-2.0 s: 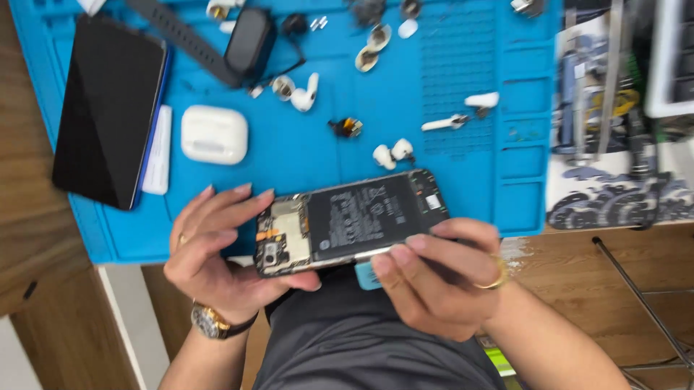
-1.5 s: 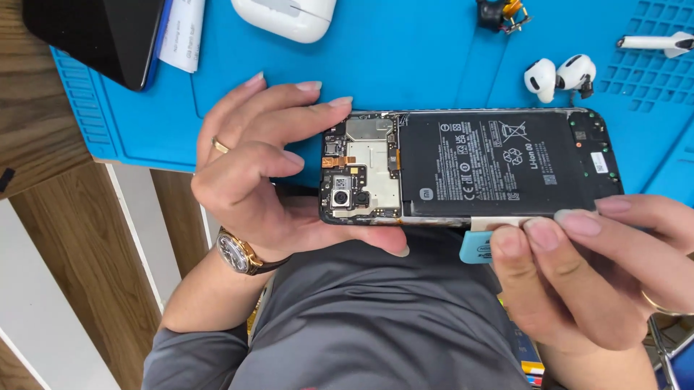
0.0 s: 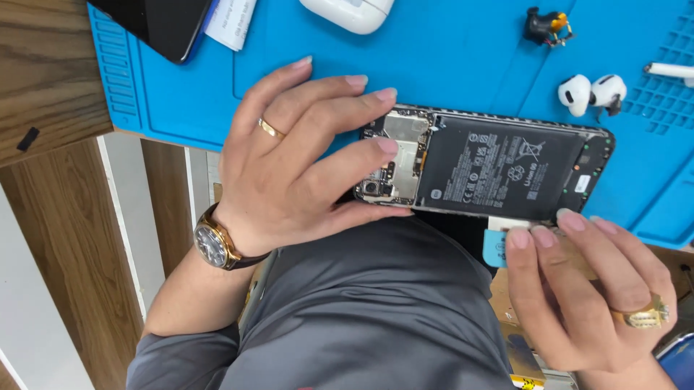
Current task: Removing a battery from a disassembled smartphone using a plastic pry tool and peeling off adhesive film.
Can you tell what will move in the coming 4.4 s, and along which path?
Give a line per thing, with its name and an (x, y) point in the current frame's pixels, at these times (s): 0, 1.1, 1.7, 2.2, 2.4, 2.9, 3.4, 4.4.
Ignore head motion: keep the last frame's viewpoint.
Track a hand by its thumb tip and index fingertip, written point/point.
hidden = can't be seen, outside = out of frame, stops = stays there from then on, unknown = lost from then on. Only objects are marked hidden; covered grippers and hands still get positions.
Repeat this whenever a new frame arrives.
disassembled smartphone: (483, 165) (470, 161) (473, 157) (500, 157) (517, 155) (559, 192) (576, 190) (444, 316)
black phone battery: (499, 169) (486, 164) (484, 160) (514, 161) (530, 156) (538, 193) (545, 204) (438, 321)
light blue pry tool: (504, 243) (497, 224) (496, 223) (507, 225) (503, 226) (502, 228) (499, 232) hidden
left hand: (419, 217)/(389, 145) (418, 221)/(360, 158) (410, 213)/(367, 142) (476, 214)/(607, 134) (519, 197)/(640, 165) (468, 207)/(611, 164) (460, 200)/(631, 141) (425, 355)/(450, 282)
right hand: (521, 239)/(511, 235) (492, 231)/(502, 229) (491, 232)/(502, 223) (516, 222)/(514, 224) (511, 217)/(508, 226) (513, 228)/(509, 227) (512, 220)/(504, 228) unknown

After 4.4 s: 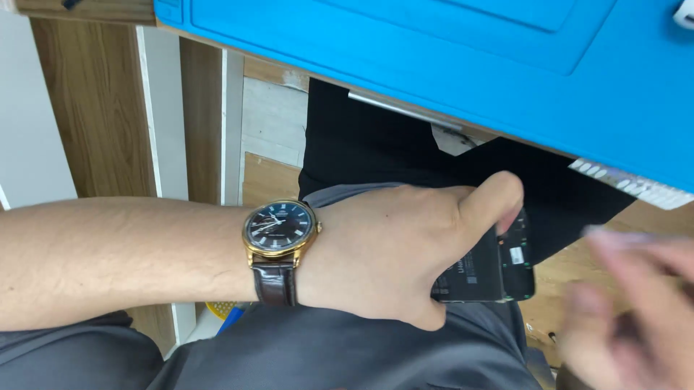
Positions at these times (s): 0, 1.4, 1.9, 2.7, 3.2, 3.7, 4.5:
disassembled smartphone: (477, 271) (403, 284) (397, 269) (396, 264) (397, 266) (403, 259) (415, 246)
black phone battery: (468, 275) (419, 291) (409, 282) (414, 292) (414, 297) (417, 318) (430, 327)
left hand: (449, 312)/(489, 232) (416, 253)/(420, 246) (388, 255)/(364, 269) (390, 245)/(369, 261) (392, 245)/(372, 261) (396, 235)/(376, 256) (402, 240)/(417, 249)

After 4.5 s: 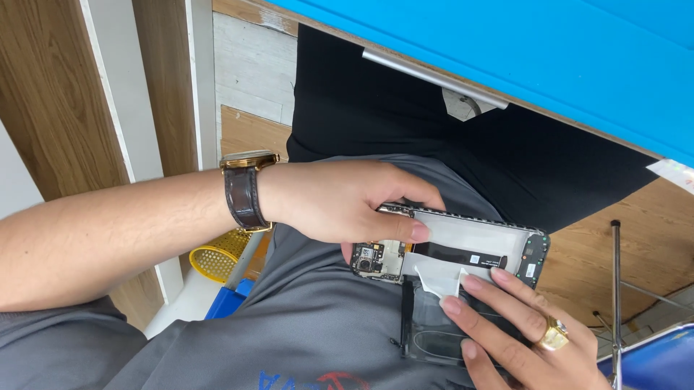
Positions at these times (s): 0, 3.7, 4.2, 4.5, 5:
disassembled smartphone: (450, 250) outside stops
black phone battery: (450, 325) outside outside outside outside

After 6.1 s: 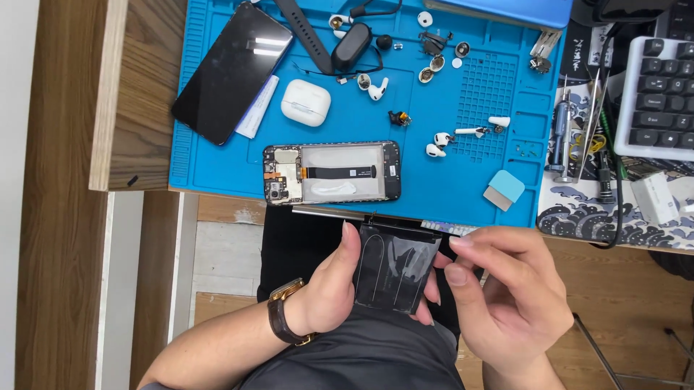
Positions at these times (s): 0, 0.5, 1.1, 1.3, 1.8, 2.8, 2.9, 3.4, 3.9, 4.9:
black phone battery: (396, 269) (404, 262) (398, 256) (405, 256) (423, 272) (431, 242) (431, 236) (422, 255) (422, 284) (417, 296)
left hand: (347, 227)/(441, 266) (375, 227)/(431, 272) (392, 262)/(410, 278) (403, 263)/(415, 276) (394, 261)/(446, 257) (449, 281)/(404, 191) (448, 290)/(403, 190) (432, 313)/(397, 171) (436, 337)/(435, 199) (425, 352)/(436, 202)
right hand: (456, 261)/(464, 244) (454, 246)/(446, 245) (401, 260)/(411, 237) (412, 253)/(419, 237) (454, 265)/(446, 253) (491, 235)/(466, 219) (491, 228)/(481, 205) (483, 250)/(468, 232) (469, 263)/(470, 255) (467, 286)/(466, 282)

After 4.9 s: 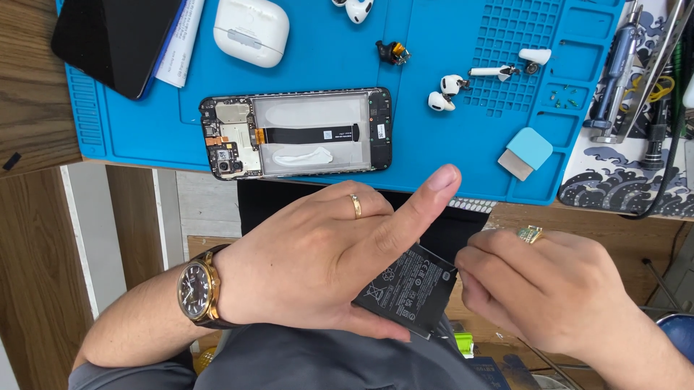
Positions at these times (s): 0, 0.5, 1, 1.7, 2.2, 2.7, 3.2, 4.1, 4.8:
black phone battery: (407, 286) (407, 289) (407, 297) (404, 310) (404, 335) (404, 320) (441, 269) (400, 235) (391, 225)
left hand: (413, 353)/(440, 179) (414, 345)/(432, 173) (399, 357)/(445, 197) (392, 383)/(445, 212) outside/(453, 245) outside/(480, 228) (436, 281)/(417, 291) (404, 280)/(374, 277) (408, 255)/(368, 266)
right hand: (466, 268)/(465, 263) (481, 285)/(456, 258) (462, 262)/(462, 259) (457, 272)/(462, 282) (455, 294)/(436, 286) (462, 317)/(474, 318) (515, 307)/(499, 307) (454, 241)/(456, 237) (454, 233)/(460, 225)

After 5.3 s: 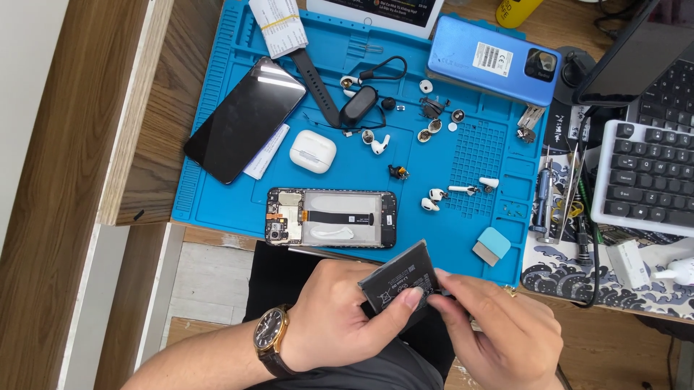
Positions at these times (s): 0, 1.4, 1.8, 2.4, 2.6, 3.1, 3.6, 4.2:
black phone battery: (401, 287) (401, 271) (400, 281) (415, 305) (416, 319) (424, 333) (411, 318) (414, 328)
left hand: (416, 295)/(395, 310) (412, 281)/(373, 304) (410, 293)/(374, 312) (419, 291)/(436, 291) (418, 308)/(436, 300) (428, 350)/(450, 328) outside/(446, 278) (417, 388)/(438, 303)
right hand: (433, 294)/(439, 277) (430, 280)/(441, 274) (448, 290)/(442, 274) (464, 331)/(449, 324) (463, 334)/(451, 326) (482, 373)/(438, 326) (412, 350)/(406, 330) (427, 345)/(425, 346)

